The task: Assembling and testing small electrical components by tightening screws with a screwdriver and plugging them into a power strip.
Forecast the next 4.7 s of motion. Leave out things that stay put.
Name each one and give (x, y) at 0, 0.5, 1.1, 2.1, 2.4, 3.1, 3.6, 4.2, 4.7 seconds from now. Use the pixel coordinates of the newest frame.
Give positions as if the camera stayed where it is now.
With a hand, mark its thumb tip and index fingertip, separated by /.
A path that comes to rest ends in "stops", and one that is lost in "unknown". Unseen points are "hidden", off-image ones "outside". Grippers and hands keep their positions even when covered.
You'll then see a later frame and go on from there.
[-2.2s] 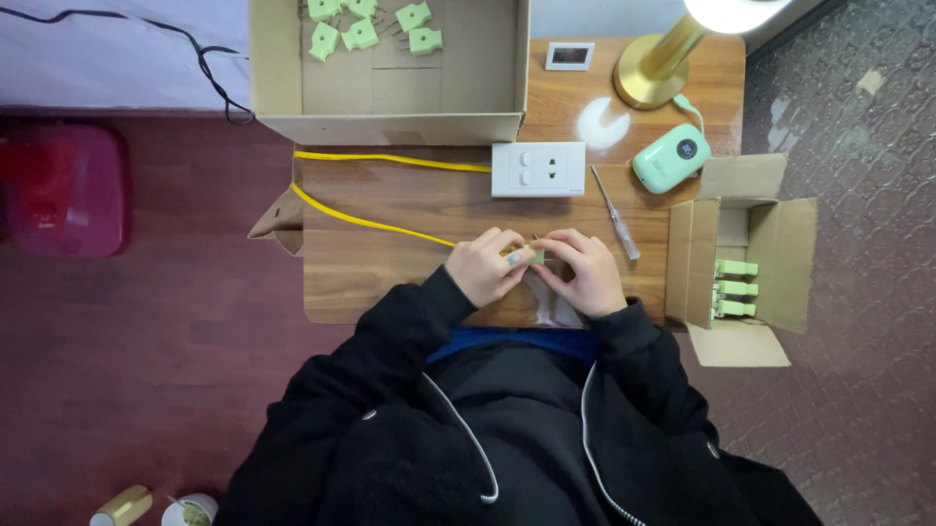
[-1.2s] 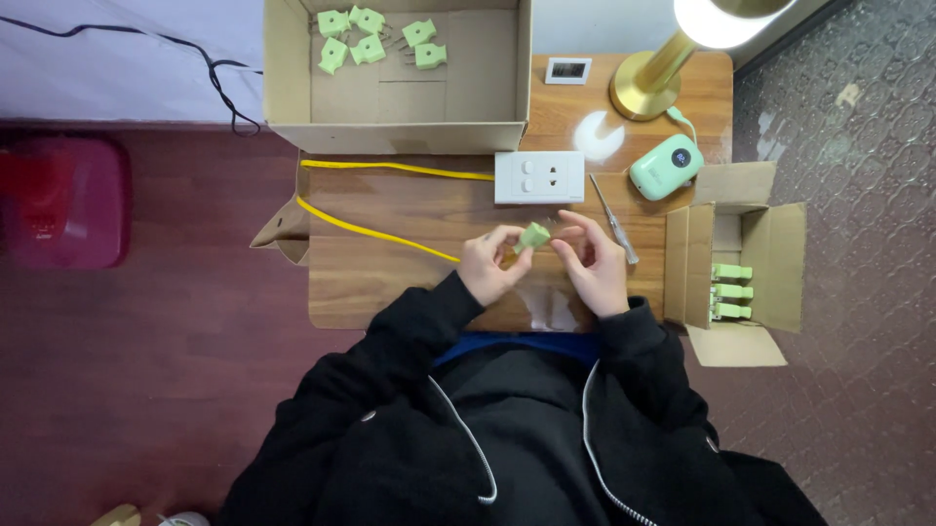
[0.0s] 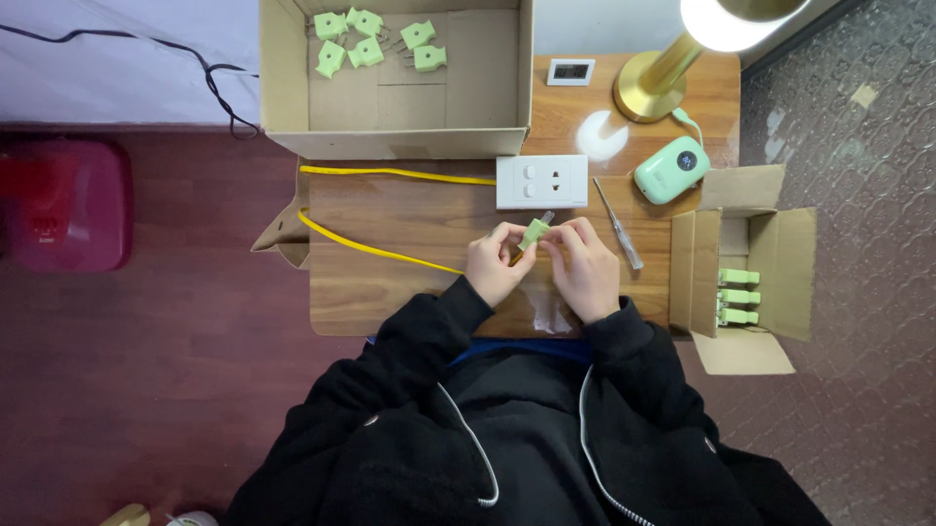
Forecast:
clear-handled screwdriver: (619, 228) (619, 228) (621, 228) (567, 260) stops
right hand: (543, 241)/(549, 242) (541, 237)/(557, 236) (619, 242)/(635, 244) (587, 277)/(575, 271) (578, 274)/(572, 264) (574, 267)/(578, 268) (574, 260)/(576, 241) (574, 256)/(576, 233) (576, 262)/(573, 250)

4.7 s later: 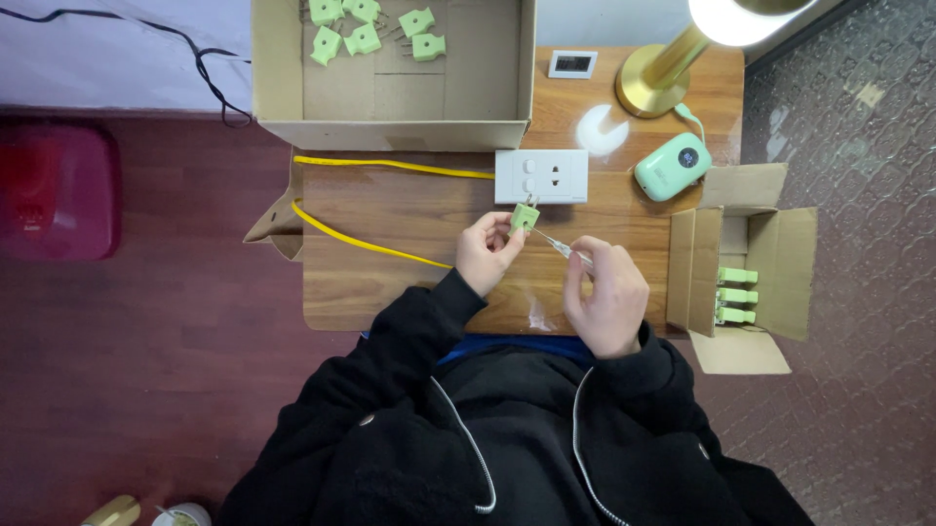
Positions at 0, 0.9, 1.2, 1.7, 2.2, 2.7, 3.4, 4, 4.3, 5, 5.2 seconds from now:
clear-handled screwdriver: (565, 250) (562, 249) (567, 249) (567, 245) (571, 247) (566, 246) (569, 249) (567, 250) (577, 251) (622, 232) (621, 231)
right hand: (575, 258)/(572, 245) (579, 254)/(567, 233) (568, 262)/(575, 250) (571, 252)/(581, 261) (572, 258)/(581, 252) (569, 255)/(578, 259) (577, 266)/(581, 257) (574, 261)/(576, 254) (588, 264)/(591, 259) (625, 248)/(637, 243) (625, 253)/(636, 237)

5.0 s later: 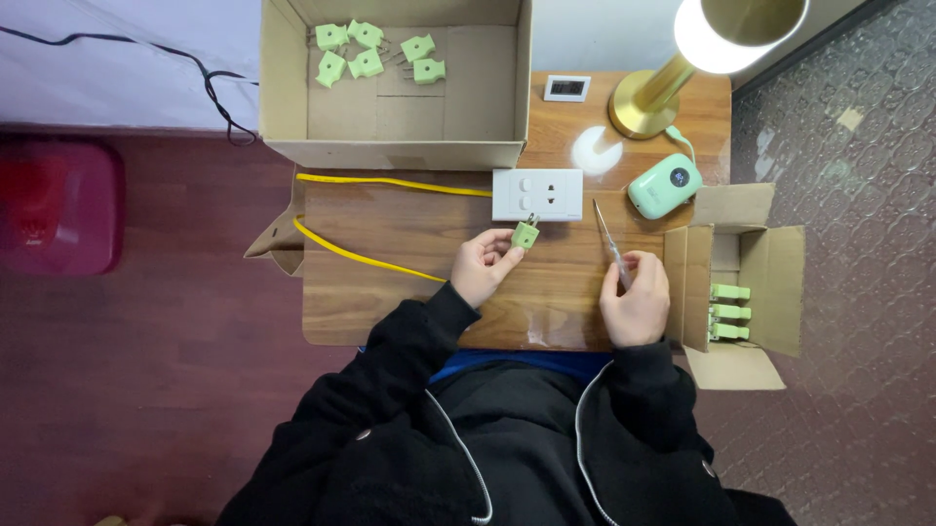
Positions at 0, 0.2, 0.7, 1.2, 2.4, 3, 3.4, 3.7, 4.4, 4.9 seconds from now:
light green plug: (525, 235) (525, 236) (535, 246) (539, 219) (554, 189) stops
yellow cable: (360, 259) (360, 259) (360, 257) (366, 240) (380, 198) (379, 199) (379, 199) (382, 200) stops
left hand: (522, 249)/(519, 234) (522, 251)/(519, 235) (523, 265)/(524, 247) (519, 251)/(531, 235) (528, 217)/(522, 183) (528, 219)/(517, 199) (531, 220)/(519, 205) (532, 221)/(519, 203) (564, 301)/(568, 281) outside
right hand: (618, 266)/(629, 261) (618, 271)/(629, 255) (535, 270)/(521, 262) (545, 224)/(536, 210) (543, 193)/(551, 176) stops

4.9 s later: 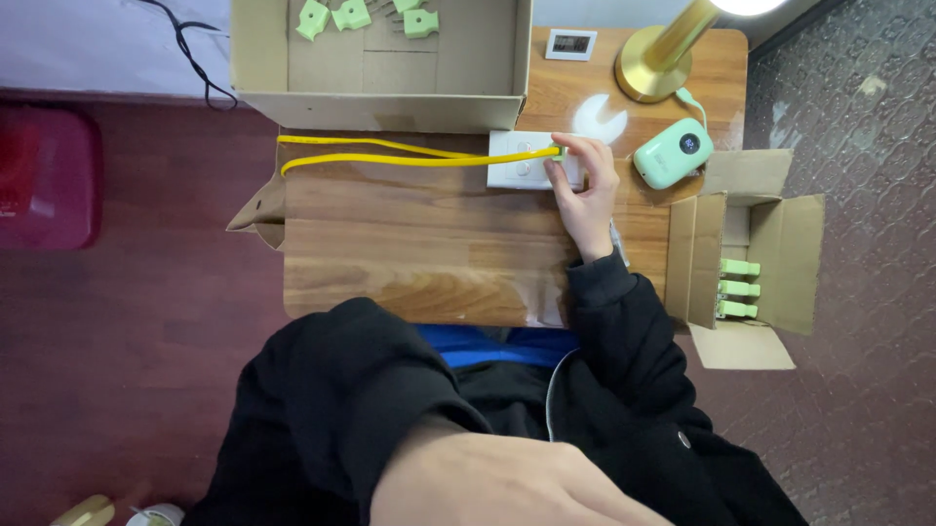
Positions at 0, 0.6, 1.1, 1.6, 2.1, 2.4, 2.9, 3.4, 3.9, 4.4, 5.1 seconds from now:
left hand: outside outside (477, 520)/outside (515, 187)/(510, 163) (529, 182)/(509, 140) stops

